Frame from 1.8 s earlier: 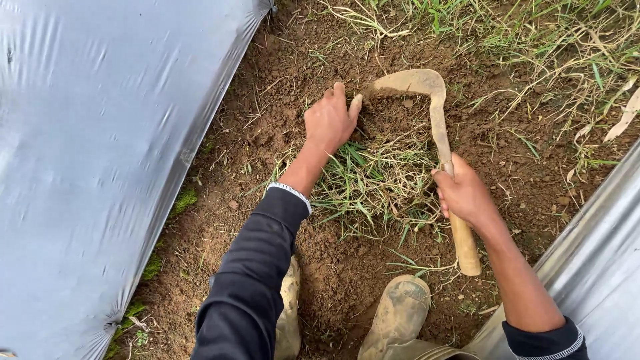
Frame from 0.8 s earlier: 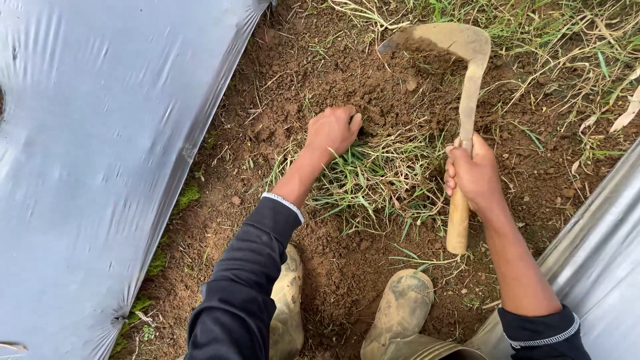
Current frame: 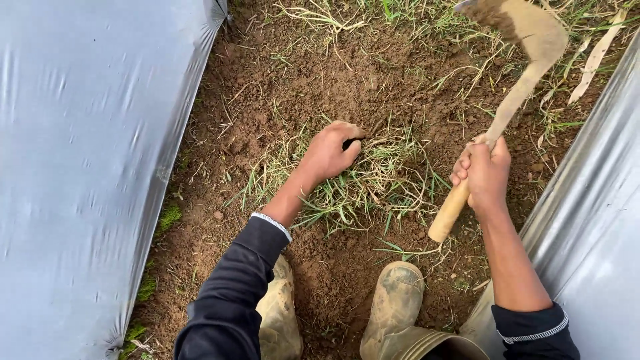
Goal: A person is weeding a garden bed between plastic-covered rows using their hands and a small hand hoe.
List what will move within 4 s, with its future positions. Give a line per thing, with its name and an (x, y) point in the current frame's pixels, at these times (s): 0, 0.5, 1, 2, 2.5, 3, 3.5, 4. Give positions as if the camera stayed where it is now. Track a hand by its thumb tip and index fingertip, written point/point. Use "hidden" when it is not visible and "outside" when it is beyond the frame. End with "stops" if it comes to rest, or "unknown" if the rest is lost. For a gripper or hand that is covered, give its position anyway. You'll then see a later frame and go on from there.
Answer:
curved hand hoe with wooden handle: (507, 110) (454, 140) (467, 147) (446, 185) (441, 187) (500, 171) (430, 187) (437, 183)
pile of pulled grass weeds: (355, 180) (355, 180) (355, 180) (355, 180) (355, 180) (355, 179) (352, 180) (391, 160)
left hand: (359, 143)/(366, 135) (361, 141)/(364, 136) (362, 138)/(362, 133) (396, 130)/(395, 104) (392, 149)/(391, 127) (400, 159)/(400, 134) (316, 187)/(282, 156) (386, 176)/(359, 131)
right hand: (468, 148)/(469, 147) (446, 167)/(444, 163) (453, 183)/(450, 176) (442, 221)/(440, 205) (432, 222)/(429, 209) (469, 207)/(470, 204) (419, 222)/(419, 218) (426, 219)/(424, 215)

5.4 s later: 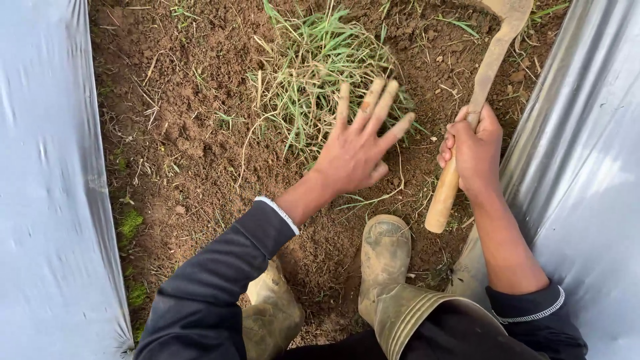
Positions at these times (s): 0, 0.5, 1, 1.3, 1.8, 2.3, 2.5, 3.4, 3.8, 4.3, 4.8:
curved hand hoe with wooden handle: (483, 85) (490, 77) (518, 68) (525, 63) outside (591, 73) (609, 105) (590, 82) (627, 26) (553, 73) (567, 89)
pile of pulled grass weeds: (325, 80) (325, 80) (330, 95) (385, 97) stops
left hand: (385, 170)/(415, 116) (374, 139)/(391, 140) (381, 97)/(372, 65) (382, 115)/(404, 44) outside outside outside outside outside outside (512, 40)/outside
right hand: (451, 125)/(459, 121) (454, 121)/(458, 117) (472, 120)/(478, 114) (480, 108)/(485, 104) (617, 3)/(623, 11) (561, 103)/(572, 108) (581, 131)/(592, 143) (525, 109)/(531, 115) (549, 60)/(550, 69) (500, 98)/(494, 100) (509, 108)/(512, 117)

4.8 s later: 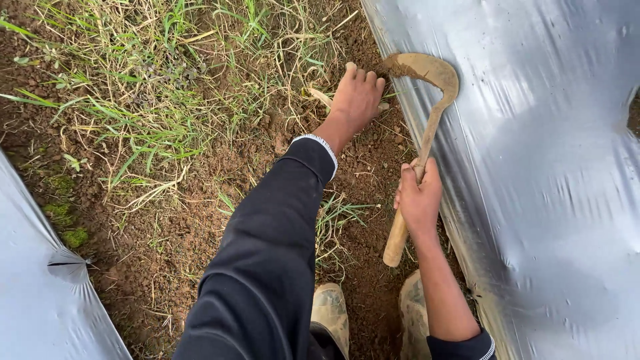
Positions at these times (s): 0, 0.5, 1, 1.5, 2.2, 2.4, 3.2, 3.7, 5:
curved hand hoe with wooden handle: (428, 138) (420, 128) (430, 159) (443, 169) (437, 173) (443, 175) (425, 166) (387, 152) (397, 177)
pale dry leaf strip: (324, 99) (307, 118) (317, 113) (317, 110) (317, 110) (317, 110) (317, 110) hidden hidden
left hand: (380, 114)/(367, 87) (358, 110)/(351, 118) (317, 90)/(315, 95) (377, 139)/(368, 115) (395, 138)/(384, 122) (385, 137)/(386, 130) (295, 72)/(286, 73) (325, 106)/(326, 74) (351, 126)/(346, 105)
right hand: (405, 167)/(409, 172) (401, 163)/(398, 166) (402, 190)/(400, 191) (414, 194)/(413, 194) (412, 198)/(410, 197) (417, 199)/(415, 200) (400, 190)/(400, 194) (372, 171)/(365, 174) (383, 200)/(376, 197)

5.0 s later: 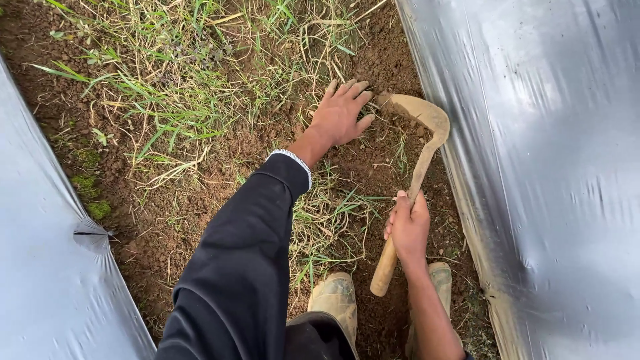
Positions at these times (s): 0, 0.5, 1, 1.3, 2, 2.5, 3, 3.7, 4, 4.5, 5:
curved hand hoe with wooden handle: (420, 172) (416, 178) (399, 182) (389, 158) (392, 145) (398, 129) (387, 137) (377, 157) (380, 165) (395, 167) (415, 145)
left hand: (375, 118)/(370, 97) (361, 120)/(355, 105) (342, 118)/(338, 97) (342, 134)/(336, 120) (333, 126)/(316, 84) (338, 127)/(318, 97) (338, 126)/(320, 106) (341, 133)/(331, 115) (337, 135)/(331, 119) (343, 117)/(335, 101) (316, 110)/(312, 111)
right hand: (404, 195)/(396, 191) (398, 193)/(390, 192) (384, 201)/(377, 201) (380, 175)/(372, 184) (383, 159)/(374, 166) (387, 142)/(378, 150) (378, 150)/(373, 162) (367, 167)/(366, 182) (373, 178)/(371, 194) (386, 182)/(379, 188) (403, 162)/(397, 173)

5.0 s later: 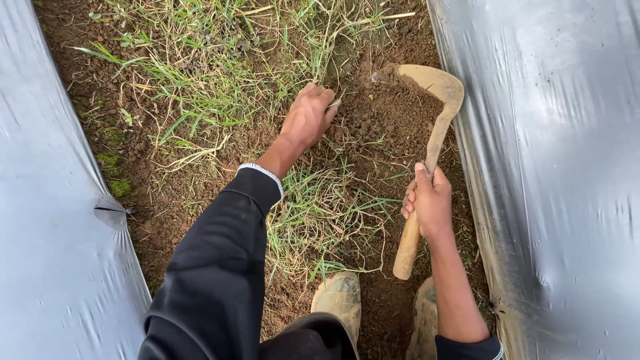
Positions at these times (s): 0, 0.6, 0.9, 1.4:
curved hand hoe with wooden handle: (434, 148) (418, 150) (384, 134) (412, 120)
left hand: (336, 106)/(331, 107) (317, 95)/(310, 92) (320, 92)/(306, 78) (318, 91)/(309, 84)
right hand: (420, 165)/(412, 175) (403, 167)/(401, 176) (378, 151)/(374, 152) (389, 141)/(388, 151)

